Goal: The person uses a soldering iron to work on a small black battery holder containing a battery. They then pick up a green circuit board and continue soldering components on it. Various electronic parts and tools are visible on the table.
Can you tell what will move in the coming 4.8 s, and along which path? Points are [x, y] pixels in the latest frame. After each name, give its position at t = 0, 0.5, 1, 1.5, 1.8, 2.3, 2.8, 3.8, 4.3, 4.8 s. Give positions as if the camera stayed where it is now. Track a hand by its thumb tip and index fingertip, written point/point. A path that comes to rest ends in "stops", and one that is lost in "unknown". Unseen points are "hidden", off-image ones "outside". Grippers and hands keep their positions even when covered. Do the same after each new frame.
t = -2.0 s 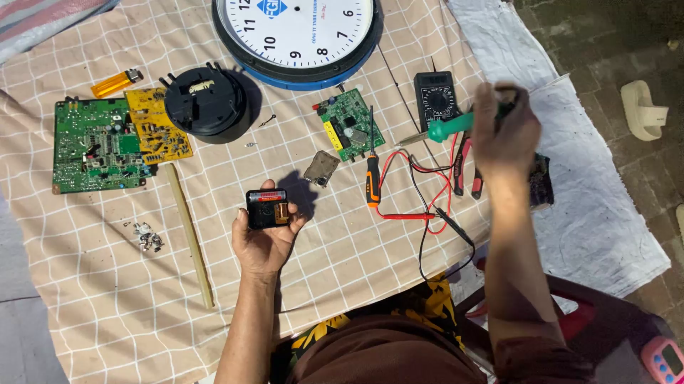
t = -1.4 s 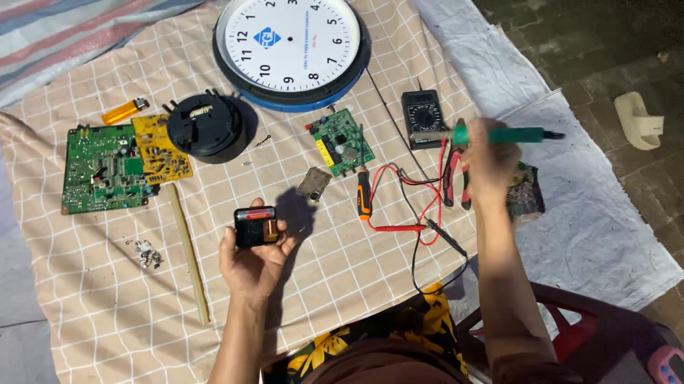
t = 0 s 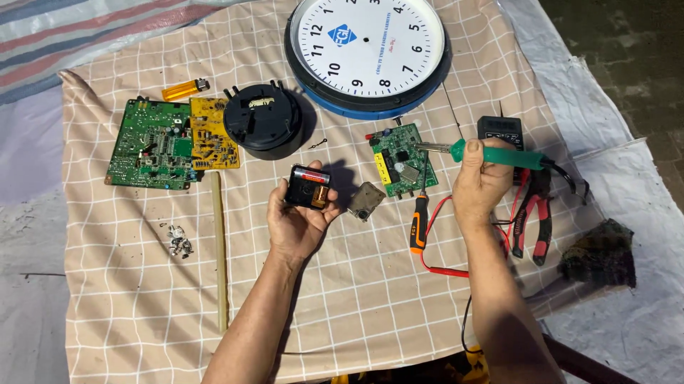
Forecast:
small black battery holder: [308, 187] [317, 189] [318, 189] [325, 187] stops
green-handled soldering iron: [483, 154] [486, 154] [490, 162] [445, 200] [433, 207] [428, 205] [427, 204] [427, 206] [473, 189] [471, 161]
left hand: [281, 179]/[319, 163] [293, 182]/[327, 164] [297, 185]/[327, 165] [302, 186]/[330, 162] stops
right hand: [477, 140]/[475, 150] [473, 142]/[475, 152] [484, 150]/[490, 147] [457, 195]/[433, 202] [441, 205]/[422, 194] [436, 203]/[422, 192] [434, 200]/[420, 191] [433, 202]/[419, 194] [484, 175]/[468, 171] [465, 148]/[461, 158]

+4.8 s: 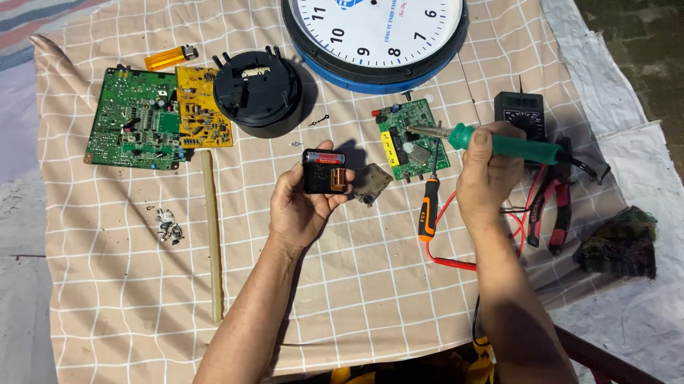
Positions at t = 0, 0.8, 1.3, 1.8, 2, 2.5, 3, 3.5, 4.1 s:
green-handled soldering iron: [485, 142] [477, 144] [481, 143] [500, 160] [478, 186] [443, 197] [437, 195] stops
right hand: [480, 127]/[474, 139] [474, 131]/[472, 137] [473, 130]/[475, 135] [510, 154]/[500, 153] [470, 180]/[490, 196] [456, 198]/[437, 181] [453, 196]/[436, 182] [450, 196]/[434, 182] [444, 195]/[431, 180]

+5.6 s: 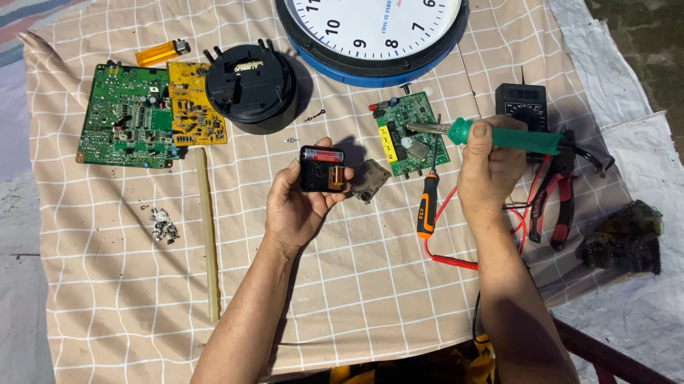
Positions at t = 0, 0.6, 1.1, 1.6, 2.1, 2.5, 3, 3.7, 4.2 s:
green-handled soldering iron: [485, 134] [485, 134] [482, 174] [446, 188] [440, 187] [438, 187] [435, 187] [525, 132] [503, 128]
right hand: [481, 118]/[477, 130] [477, 119]/[478, 129] [490, 161]/[485, 183] [460, 191]/[440, 175] [452, 191]/[436, 176] [449, 188]/[433, 173] [447, 187]/[431, 172] [526, 115]/[521, 128] [503, 112]/[490, 123]

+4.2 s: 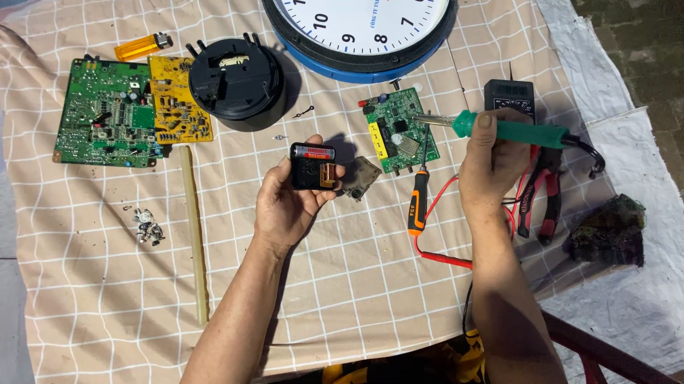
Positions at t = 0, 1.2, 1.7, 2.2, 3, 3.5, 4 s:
green-handled soldering iron: [492, 127] [488, 130] [494, 155] [443, 192] [432, 190] stops
right hand: [492, 111]/[479, 122] [484, 114]/[477, 124] [514, 152]/[503, 152] [457, 189]/[441, 174] [441, 192]/[429, 174] [440, 192]/[428, 175] [436, 192]/[426, 176]

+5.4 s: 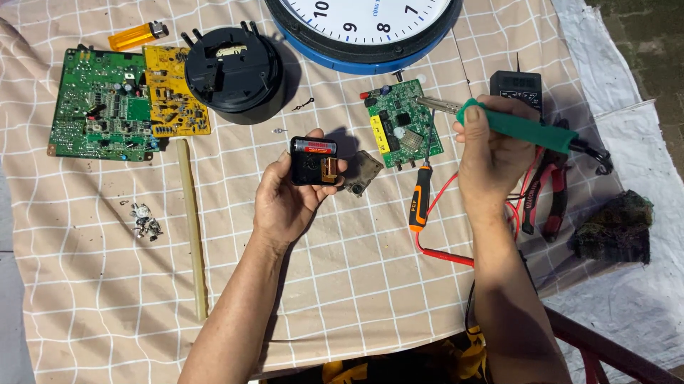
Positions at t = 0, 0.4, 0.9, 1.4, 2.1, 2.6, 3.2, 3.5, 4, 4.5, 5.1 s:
green-handled soldering iron: [497, 121] [488, 119] [486, 120] [487, 120] [492, 122] [467, 183] [445, 183] [444, 182] [442, 181] [467, 181] [492, 130]
right hand: [472, 105]/[483, 103] [464, 103]/[480, 105] [464, 105]/[481, 106] [463, 107]/[479, 107] [472, 109]/[484, 108] [465, 185]/[464, 167] [436, 185]/[434, 173] [435, 186]/[435, 173] [432, 183]/[434, 170] [460, 177]/[452, 162] [480, 115]/[482, 121]

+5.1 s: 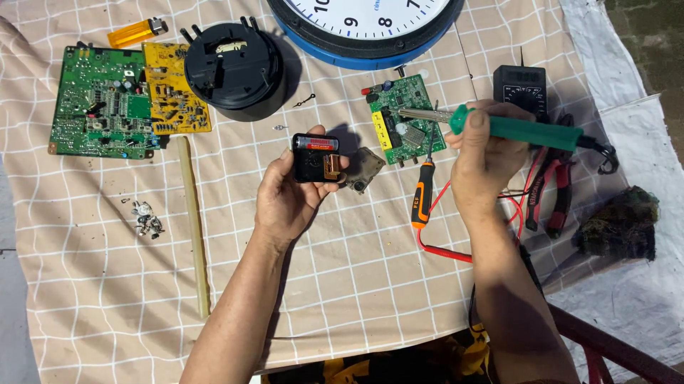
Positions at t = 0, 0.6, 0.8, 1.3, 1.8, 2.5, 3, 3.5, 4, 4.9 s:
green-handled soldering iron: [492, 126] [483, 123] [481, 123] [481, 123] [480, 123] [481, 122] [488, 176] [450, 185] [445, 185] [441, 181]
right hand: [479, 111]/[481, 117] [468, 109]/[468, 108] [465, 109]/[466, 109] [464, 108]/[464, 107] [464, 108]/[465, 108] [464, 109]/[469, 110] [494, 170]/[486, 166] [451, 192]/[450, 171] [443, 192]/[436, 174] [442, 188]/[437, 170]

